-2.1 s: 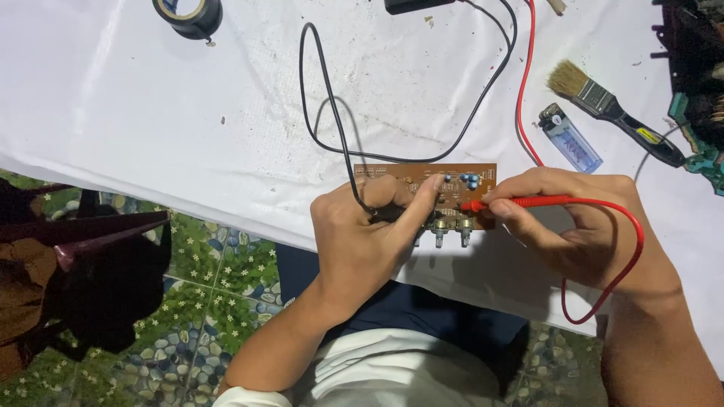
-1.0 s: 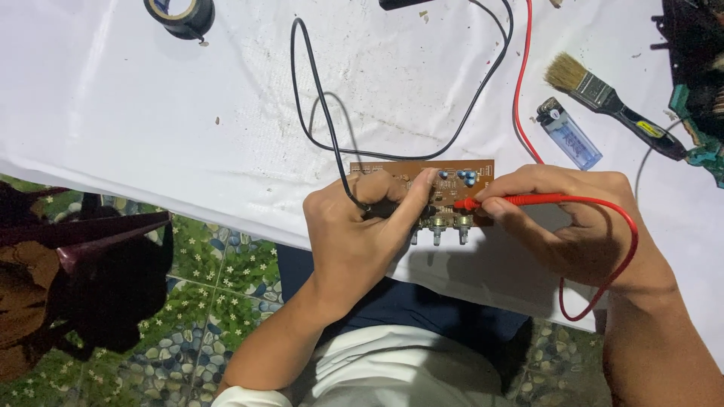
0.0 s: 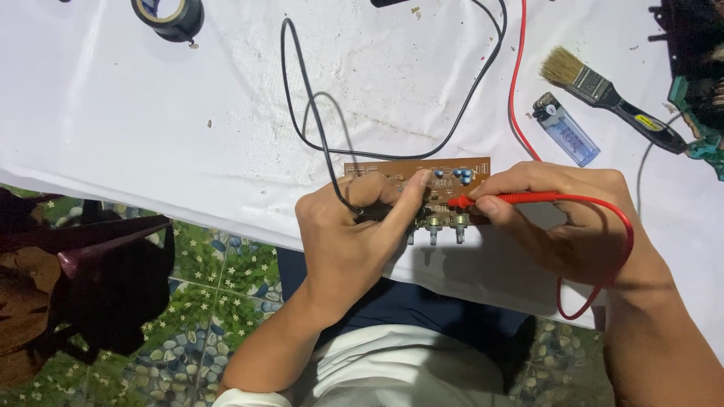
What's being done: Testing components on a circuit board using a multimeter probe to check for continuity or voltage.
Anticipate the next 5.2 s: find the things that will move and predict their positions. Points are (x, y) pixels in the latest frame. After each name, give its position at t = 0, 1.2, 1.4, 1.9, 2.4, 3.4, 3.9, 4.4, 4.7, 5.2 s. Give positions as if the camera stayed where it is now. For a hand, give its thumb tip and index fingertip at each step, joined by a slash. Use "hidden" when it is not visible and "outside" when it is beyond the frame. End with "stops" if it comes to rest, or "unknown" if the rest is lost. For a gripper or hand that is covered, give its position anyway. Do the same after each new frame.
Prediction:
black multimeter probe: (381, 211) (382, 206) (380, 208) (379, 208) (378, 208) (373, 209) (375, 209) (373, 206) (366, 192) (366, 190)
left hand: (419, 177)/(391, 217) (420, 173)/(390, 215) (418, 173)/(388, 220) (416, 172)/(387, 219) (416, 172)/(385, 221) (410, 172)/(382, 220) (412, 172)/(382, 219) (410, 168)/(380, 214) (402, 161)/(369, 210) (410, 156)/(385, 200)
right hand: (487, 205)/(476, 200) (484, 201)/(476, 198) (483, 204)/(475, 188) (479, 205)/(472, 194) (477, 206)/(471, 195) (477, 202)/(466, 188) (476, 201)/(467, 195) (475, 202)/(471, 195) (474, 199)/(465, 195) (479, 193)/(469, 188)

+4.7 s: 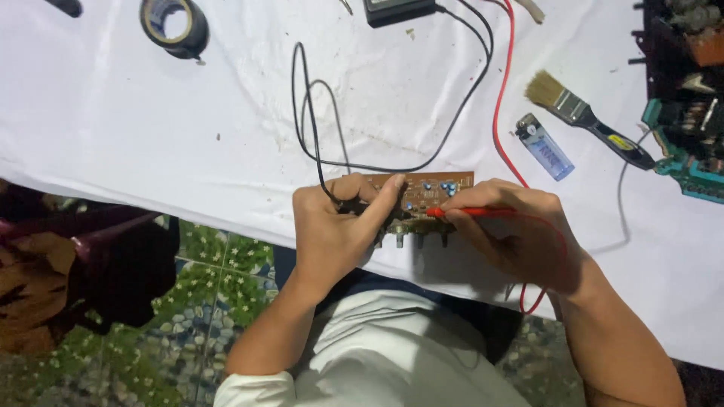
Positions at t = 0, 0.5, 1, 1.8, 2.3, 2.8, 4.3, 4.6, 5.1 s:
black multimeter probe: (362, 207) (363, 204) (357, 205) (355, 206) (359, 212) (362, 223) stops
left hand: (395, 180)/(365, 222) (403, 174)/(380, 213) (396, 177)/(371, 216) (397, 178)/(373, 217) (395, 182)/(373, 225) (397, 193)/(375, 231) (402, 196)/(378, 226) stops

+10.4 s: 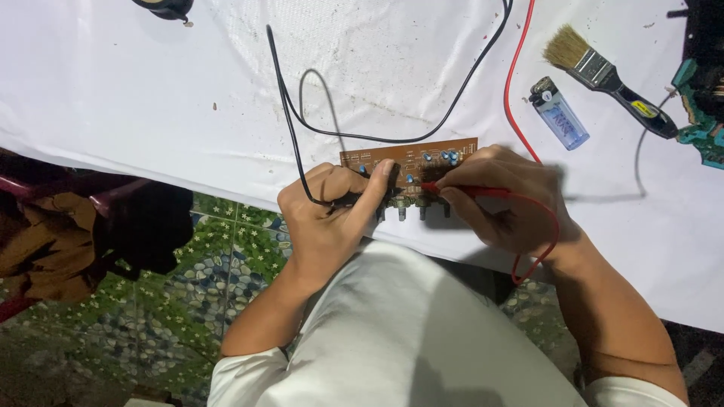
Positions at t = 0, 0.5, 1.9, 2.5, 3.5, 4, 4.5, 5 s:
red multimeter probe: (465, 190) (461, 190) (461, 193) (456, 193) (456, 194) (453, 194) stops

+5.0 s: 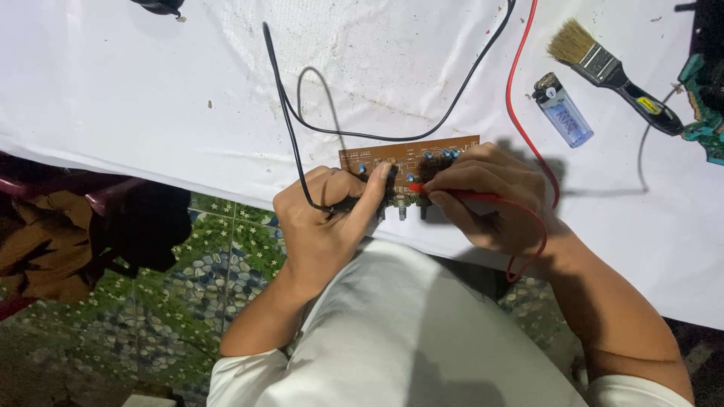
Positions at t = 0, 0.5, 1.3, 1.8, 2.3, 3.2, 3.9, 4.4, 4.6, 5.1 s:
red multimeter probe: (452, 192) (454, 192) (448, 192) (449, 193) (444, 194) (445, 193) (444, 195) (440, 196) (436, 196) (442, 194)
black multimeter probe: (348, 203) (347, 203) (342, 204) (340, 205) (338, 203) (346, 179) (321, 198) (339, 211) (346, 217) (320, 211)
left hand: (385, 169)/(359, 211) (384, 169)/(357, 212) (379, 167)/(356, 210) (377, 168)/(352, 213) (373, 163)/(350, 210) (380, 140)/(352, 193) (349, 159)/(335, 215) (371, 175)/(358, 213) (373, 175)/(363, 217) (344, 167)/(334, 217)
right hand: (436, 194)/(427, 188) (436, 191)/(430, 189) (428, 192)/(424, 188) (430, 194)/(424, 189) (423, 192)/(419, 192) (423, 193)/(420, 190) (426, 196)/(422, 194) (422, 200)/(417, 198) (418, 199)/(414, 197) (424, 196)/(420, 192)

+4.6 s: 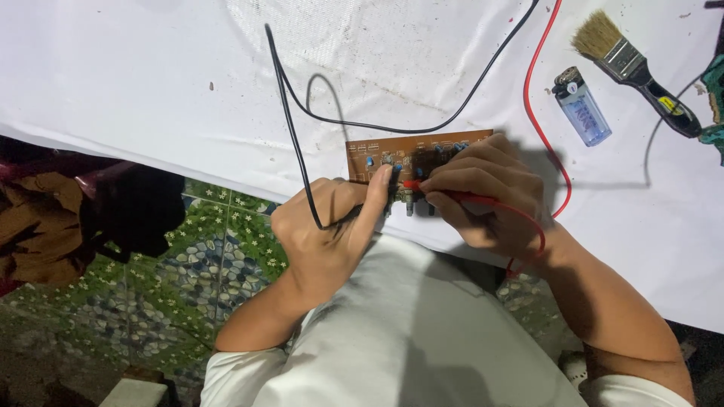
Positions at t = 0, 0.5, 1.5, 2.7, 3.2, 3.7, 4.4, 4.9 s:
red multimeter probe: (449, 193) (456, 191) (489, 176) (426, 182) (415, 196) (416, 198) (486, 172) (520, 165)
black multimeter probe: (355, 213) (329, 206) (319, 196) (306, 183) (302, 184) (302, 185) (309, 191) (354, 173)
left hand: (385, 169)/(374, 213) (355, 160)/(344, 212) (344, 156)/(331, 211) (325, 141)/(321, 194) (323, 141)/(318, 197) (323, 142)/(313, 200) (332, 150)/(319, 207) (390, 138)/(381, 174)
right hand: (430, 195)/(426, 193) (436, 192)/(432, 188) (478, 168)/(470, 166) (424, 178)/(408, 169) (406, 194)/(397, 184) (408, 198)/(398, 185) (478, 169)/(461, 168) (507, 163)/(500, 161)

